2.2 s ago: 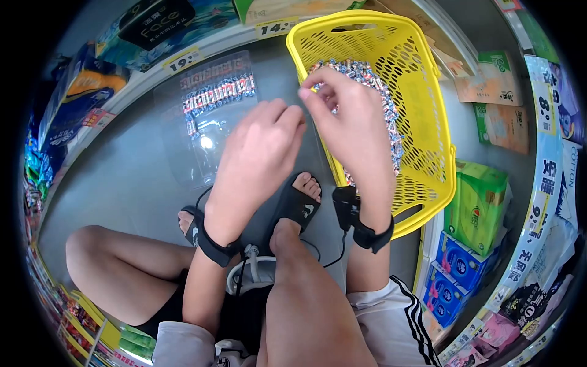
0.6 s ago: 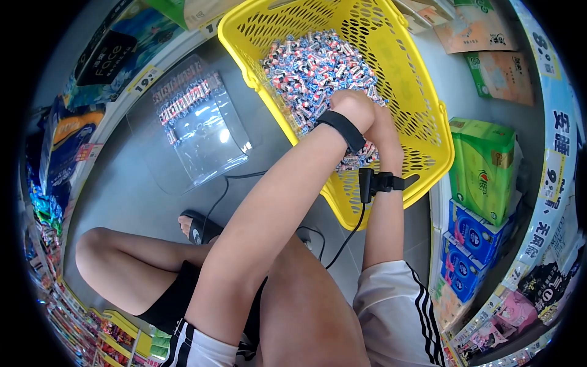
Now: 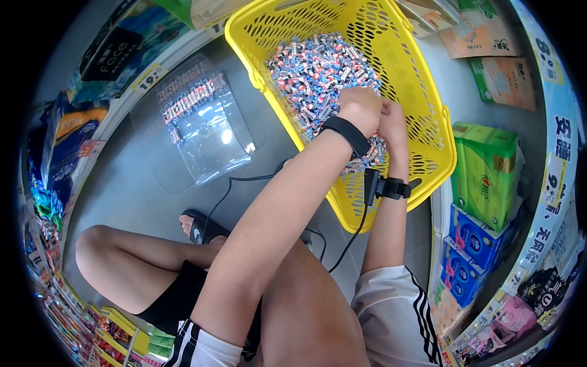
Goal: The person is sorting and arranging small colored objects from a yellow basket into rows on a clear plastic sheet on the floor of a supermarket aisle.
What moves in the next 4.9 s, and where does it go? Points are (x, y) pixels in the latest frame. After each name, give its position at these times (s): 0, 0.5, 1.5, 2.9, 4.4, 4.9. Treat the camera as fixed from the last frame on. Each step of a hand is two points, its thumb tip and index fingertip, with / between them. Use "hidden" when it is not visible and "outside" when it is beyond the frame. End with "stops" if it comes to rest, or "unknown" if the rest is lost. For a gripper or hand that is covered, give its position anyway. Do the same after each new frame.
blue and white wrapped candy: hidden hidden (192, 115) (182, 132) stops
left hand: (367, 113)/(366, 109) (360, 106)/(363, 103) (183, 125)/(175, 116) (187, 151)/(180, 146) (185, 152)/(179, 148) (181, 152)/(176, 146)
right hand: (370, 106)/(366, 98) (364, 95)/(359, 94) (179, 115)/(180, 111) (178, 132)/(177, 124) (177, 131)/(175, 125) (175, 129)/(172, 123)

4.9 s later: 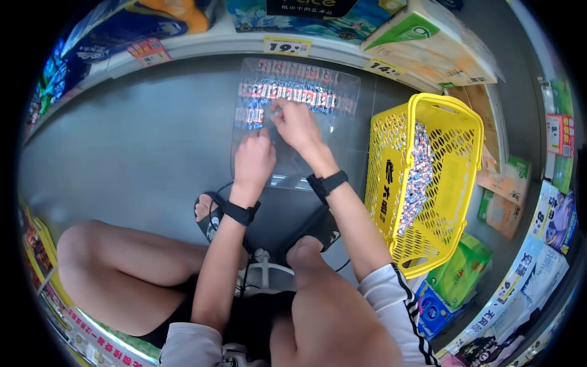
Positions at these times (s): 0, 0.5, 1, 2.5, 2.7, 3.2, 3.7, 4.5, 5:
blue and white wrapped candy: hidden hidden hidden hidden hidden hidden hidden (336, 147) (305, 141)
left hand: (268, 142)/(264, 131) (305, 152)/(304, 143) (437, 206)/(438, 198) (409, 192)/(409, 190) (408, 193)/(408, 192) (413, 196)/(413, 194) (435, 191)/(437, 189) (339, 152)/(333, 135) (309, 148)/(303, 132)
right hand: (277, 116)/(276, 107) (327, 149)/(323, 144) (434, 209)/(435, 205) (407, 198)/(412, 196) (405, 198)/(410, 196) (414, 201)/(416, 198) (432, 193)/(436, 182) (342, 139)/(340, 124) (314, 140)/(310, 129)

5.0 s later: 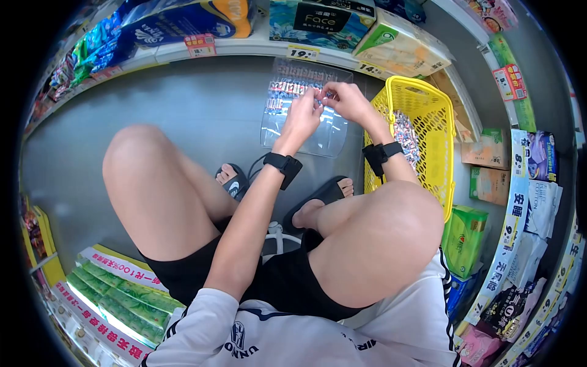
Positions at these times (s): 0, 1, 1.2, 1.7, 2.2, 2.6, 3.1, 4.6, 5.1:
blue and white wrapped candy: (320, 98) (286, 106) stops
left hand: (322, 105)/(318, 94) (288, 121)/(282, 113) (285, 122)/(280, 113) (287, 122)/(283, 114) (288, 123)/(285, 114) (287, 124)/(284, 115) (289, 130)/(287, 124) (283, 124)/(282, 103) (284, 124)/(284, 103)
right hand: (325, 98)/(322, 93) (286, 103)/(288, 97) (286, 101)/(290, 94) (286, 102)/(288, 92) (288, 100)/(287, 92) (290, 101)/(290, 92) (306, 115)/(304, 106) (290, 107)/(287, 103) (292, 108)/(290, 102)

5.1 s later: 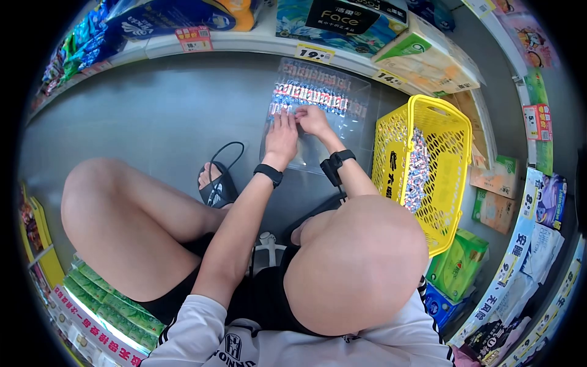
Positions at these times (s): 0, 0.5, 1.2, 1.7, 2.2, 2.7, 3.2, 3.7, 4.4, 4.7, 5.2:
blue and white wrapped candy: hidden hidden hidden hidden hidden hidden hidden (437, 193) (402, 157) (347, 140) (320, 138)
left hand: (288, 134)/(288, 111) (335, 137)/(335, 133) (418, 185)/(421, 180) (423, 188)/(422, 188) (413, 194)/(412, 192) (410, 198)/(409, 194) (409, 199)/(411, 192) (421, 189)/(423, 184) (390, 151)/(389, 143) (344, 140)/(337, 134) (320, 137)/(310, 135)
right hand: (297, 116)/(296, 107) (342, 126)/(339, 119) (430, 174)/(428, 164) (425, 189)/(421, 181) (408, 198)/(408, 193) (404, 197)/(405, 197) (412, 193)/(412, 190) (424, 185)/(424, 182) (396, 150)/(401, 144) (345, 137)/(349, 128) (319, 134)/(324, 122)

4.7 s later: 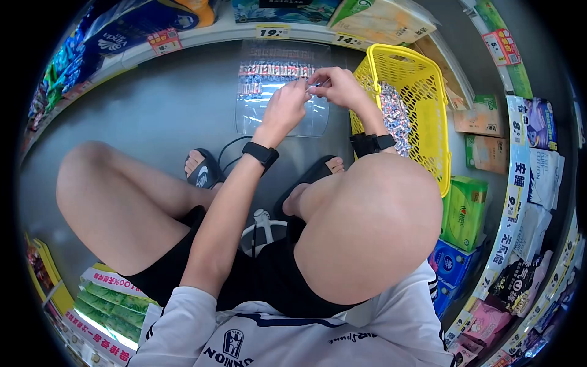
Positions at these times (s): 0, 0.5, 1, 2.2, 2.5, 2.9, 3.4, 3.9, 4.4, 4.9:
blue and white wrapped candy: (310, 88) (289, 99) (272, 93) (265, 89) stops
left hand: (310, 92)/(302, 89) (289, 99)/(280, 100) (274, 98)/(264, 95) (266, 107)/(260, 87) (265, 106)/(260, 85) (264, 108)/(256, 86) (264, 108)/(255, 86) (264, 109)/(254, 85) (273, 101)/(273, 87) (325, 98)/(325, 90)
right hand: (311, 90)/(313, 82) (288, 97)/(291, 87) (273, 89)/(272, 83) (265, 87)/(268, 86) (267, 86)/(270, 85) (265, 86)/(269, 86) (266, 87)/(268, 86) (266, 87)/(269, 86) (286, 87)/(284, 83) (336, 83)/(330, 78)

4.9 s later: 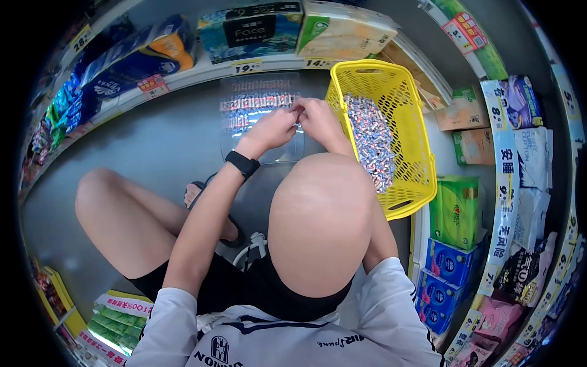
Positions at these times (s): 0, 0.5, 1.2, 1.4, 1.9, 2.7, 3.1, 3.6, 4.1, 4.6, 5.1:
blue and white wrapped candy: hidden hidden hidden hidden hidden hidden (390, 150) (385, 132) (348, 105) (279, 109) (259, 119)
left hand: (295, 125)/(294, 117) (367, 131)/(370, 126) (376, 150)/(375, 144) (376, 152)/(372, 147) (368, 151)/(366, 150) (375, 154)/(374, 153) (380, 148)/(383, 147) (376, 127)/(380, 120) (342, 100)/(342, 93) (278, 111)/(274, 100) (254, 122)/(252, 115)
right hand: (302, 109)/(296, 106) (383, 126)/(382, 117) (371, 164)/(374, 156) (369, 164)/(372, 155) (364, 158)/(370, 155) (372, 159)/(377, 158) (379, 154)/(382, 149) (374, 131)/(383, 123) (346, 109)/(349, 101) (282, 110)/(281, 103) (260, 122)/(257, 117)

